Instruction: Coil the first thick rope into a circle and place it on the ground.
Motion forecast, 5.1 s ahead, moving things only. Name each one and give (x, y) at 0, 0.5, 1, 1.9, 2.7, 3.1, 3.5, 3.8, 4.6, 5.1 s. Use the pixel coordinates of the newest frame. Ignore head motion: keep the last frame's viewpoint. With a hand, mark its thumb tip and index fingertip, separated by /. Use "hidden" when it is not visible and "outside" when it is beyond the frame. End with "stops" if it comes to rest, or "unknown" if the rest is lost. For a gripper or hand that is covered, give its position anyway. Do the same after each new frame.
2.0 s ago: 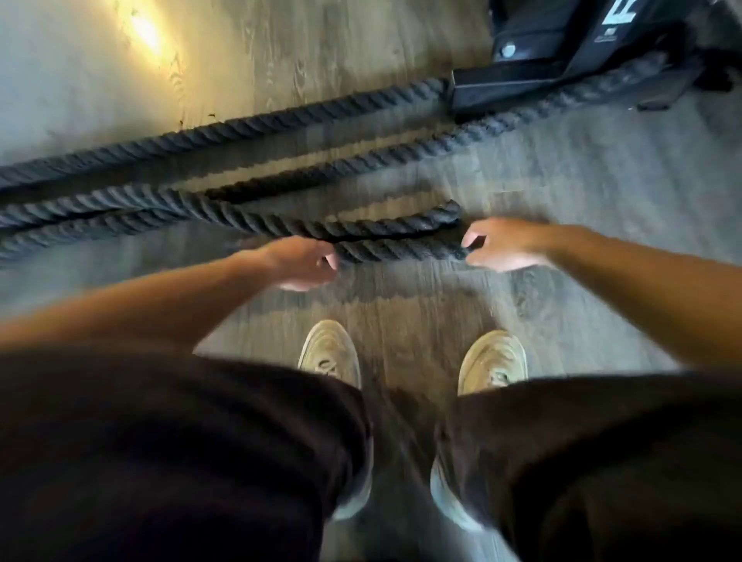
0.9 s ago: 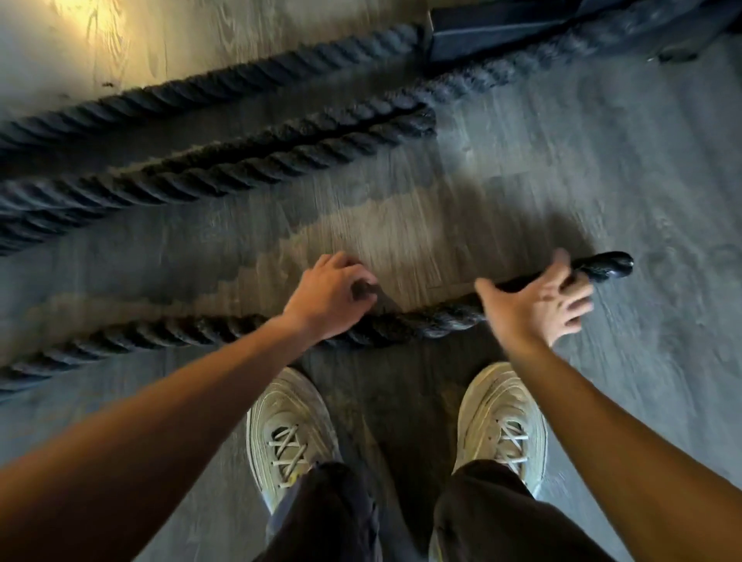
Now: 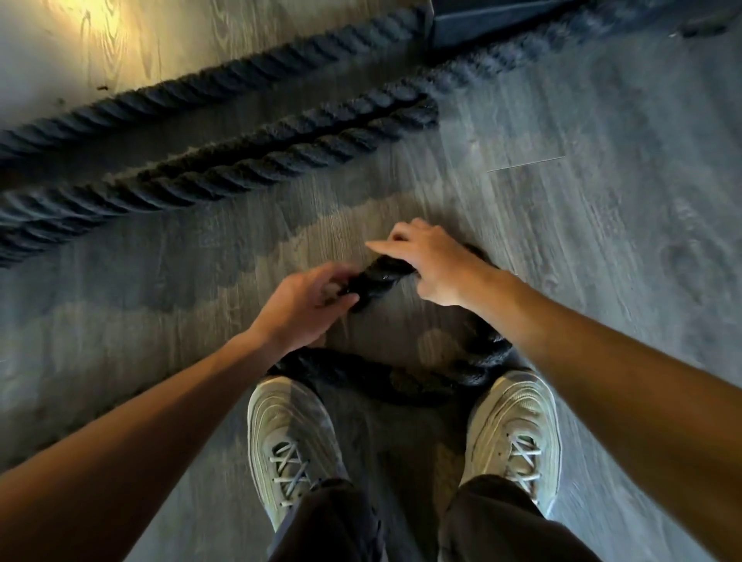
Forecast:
thick black rope: (446, 348) (438, 332) (395, 306) (368, 279) (384, 263) (399, 249) (404, 266) (397, 260) (422, 300) (368, 256)
left hand: (353, 299)/(356, 267) (344, 301)/(372, 290) (346, 329)/(360, 290) (395, 286)/(360, 290) (319, 277)/(343, 254) (386, 287)/(376, 263) (414, 308)/(390, 291) (374, 308)/(386, 266) (369, 332)/(386, 305) (394, 317)/(374, 292)
right hand: (420, 272)/(370, 233) (466, 309)/(486, 249) (424, 277)/(425, 222) (419, 256)/(444, 266) (420, 257)/(459, 243) (431, 198)/(456, 170) (417, 266)/(491, 225) (415, 246)/(471, 186) (421, 266)/(428, 192) (389, 273)/(464, 224)

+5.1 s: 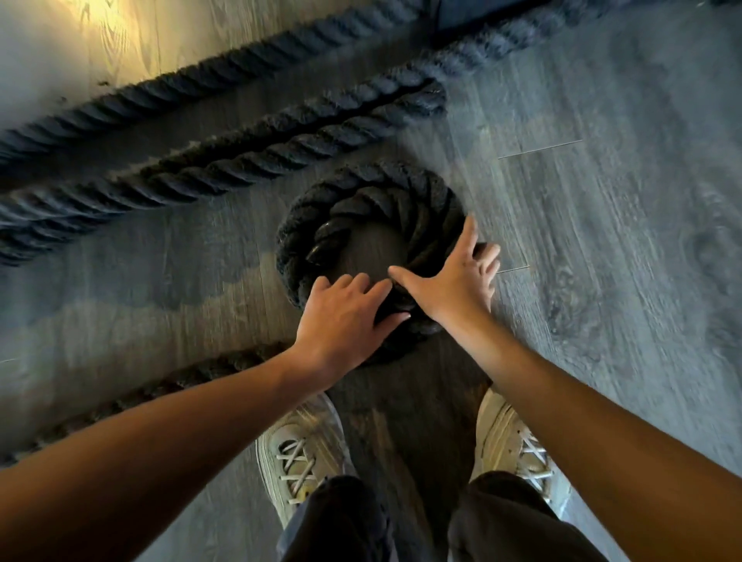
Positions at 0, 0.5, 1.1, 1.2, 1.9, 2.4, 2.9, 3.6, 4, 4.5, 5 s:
thick black rope: (373, 249) (443, 234) (432, 297) (429, 290) (392, 249) (396, 247) (401, 243) (404, 226) (398, 245) (400, 225) (406, 233)
left hand: (401, 312)/(380, 286) (349, 270)/(349, 230) (347, 328)/(400, 269) (348, 326)/(399, 264) (415, 321)/(382, 257) (310, 235)/(299, 206) (337, 280)/(286, 243) (324, 236)/(279, 202) (337, 276)/(275, 243) (311, 232)/(259, 191) (298, 218)/(260, 203)
right hand: (395, 266)/(473, 214) (469, 210)/(489, 108) (438, 246)/(400, 185) (442, 251)/(467, 181) (451, 221)/(481, 166) (445, 255)/(497, 227) (471, 182)/(489, 148) (490, 245)/(530, 206) (489, 217)/(529, 201) (496, 240)/(533, 211) (495, 247)/(540, 235)

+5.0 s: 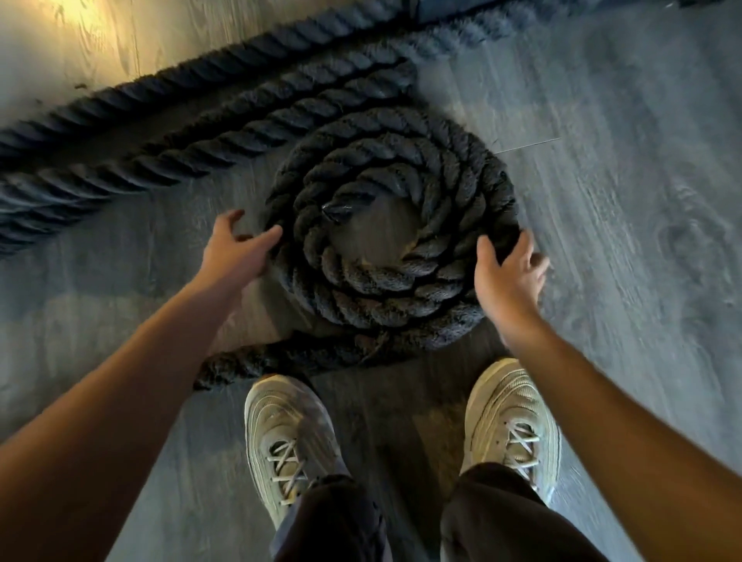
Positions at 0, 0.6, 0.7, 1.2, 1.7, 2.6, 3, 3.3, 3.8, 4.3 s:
left hand: (283, 220)/(245, 205) (320, 289)/(254, 234) (327, 288)/(271, 245) (288, 213)/(248, 175) (327, 291)/(260, 262) (316, 296)/(250, 264) (266, 211)/(237, 187) (273, 244)/(239, 178) (289, 266)/(246, 241) (285, 257)/(232, 203)
right hand: (479, 244)/(522, 231) (481, 176)/(499, 154) (482, 172)/(499, 173) (461, 286)/(514, 244) (483, 181)/(499, 172) (492, 171)/(514, 176) (488, 275)/(520, 267) (505, 228)/(531, 216) (509, 225)/(535, 208) (496, 255)/(516, 227)

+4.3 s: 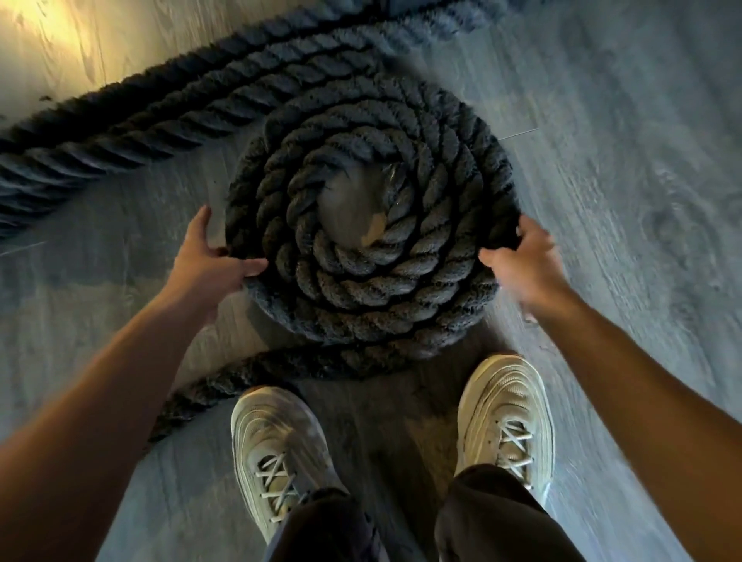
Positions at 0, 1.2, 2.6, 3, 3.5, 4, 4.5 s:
thick black rope: (373, 222) (367, 241) (362, 231) (369, 229) (386, 226) (383, 228) (367, 233)
left hand: (265, 263)/(207, 211) (261, 288)/(206, 234) (239, 254)/(211, 253) (236, 240)/(190, 202) (275, 273)/(233, 262) (239, 226)/(223, 194) (260, 310)/(201, 258)
right hand: (480, 250)/(500, 220) (484, 211)/(503, 174) (493, 215)/(521, 197) (493, 246)/(530, 222) (520, 174)/(542, 156) (502, 265)/(544, 249) (506, 198)/(523, 163)

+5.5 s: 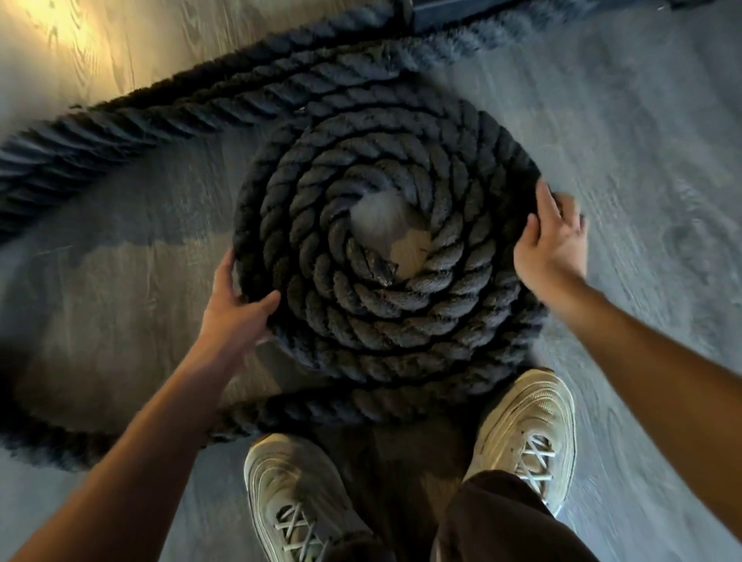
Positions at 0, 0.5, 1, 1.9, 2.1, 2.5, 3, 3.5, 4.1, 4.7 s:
thick black rope: (391, 246) (379, 249) (377, 242) (375, 241) (379, 241) (386, 241) (369, 239) (371, 239) (402, 241) (423, 241)
left hand: (281, 301)/(235, 255) (235, 248)/(209, 235) (247, 282)/(207, 252) (236, 265)/(194, 229) (281, 331)/(227, 292) (239, 241)/(213, 220) (266, 310)/(226, 259) (231, 245)/(233, 220) (295, 294)/(278, 280) (386, 273)/(375, 233)
right hand: (533, 214)/(542, 174) (502, 275)/(544, 256) (499, 231)/(534, 198) (483, 261)/(516, 230) (498, 197)/(510, 159) (478, 283)/(514, 253) (498, 210)/(493, 174) (477, 280)/(517, 248) (537, 217)/(552, 177) (516, 279)/(559, 245)

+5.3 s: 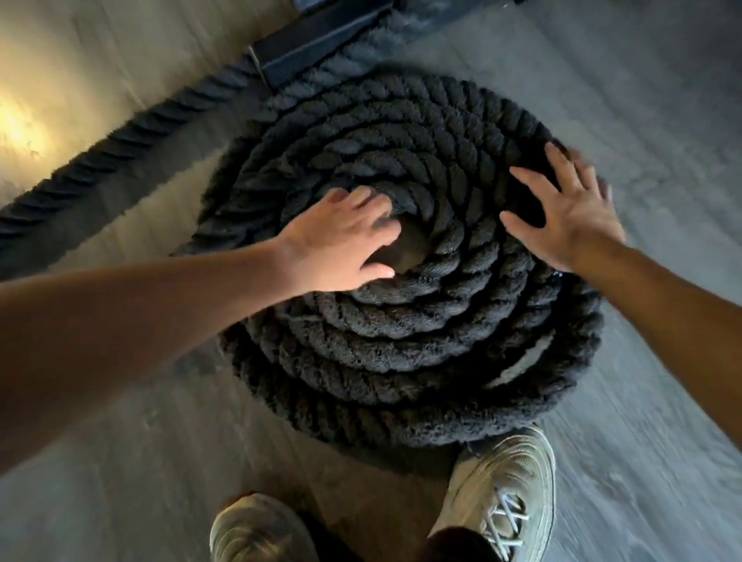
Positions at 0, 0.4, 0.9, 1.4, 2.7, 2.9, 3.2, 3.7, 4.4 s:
thick black rope: (403, 255) (406, 257) (420, 235) (435, 233) (502, 181) (518, 172) (523, 171) (550, 154) (607, 133)
left hand: (391, 270)/(378, 235) (410, 213)/(398, 176) (424, 192)/(386, 197) (417, 205)/(386, 189) (490, 238)/(437, 189) (502, 249)/(456, 197) (415, 214)/(370, 175) (470, 224)/(419, 186) (483, 268)/(472, 196)
right hand: (505, 209)/(521, 166) (514, 309)/(561, 280) (551, 252)/(578, 220) (511, 296)/(561, 274) (581, 247)/(638, 214) (619, 216)/(661, 184) (555, 280)/(613, 254) (633, 239)/(677, 203) (617, 261)/(673, 218)

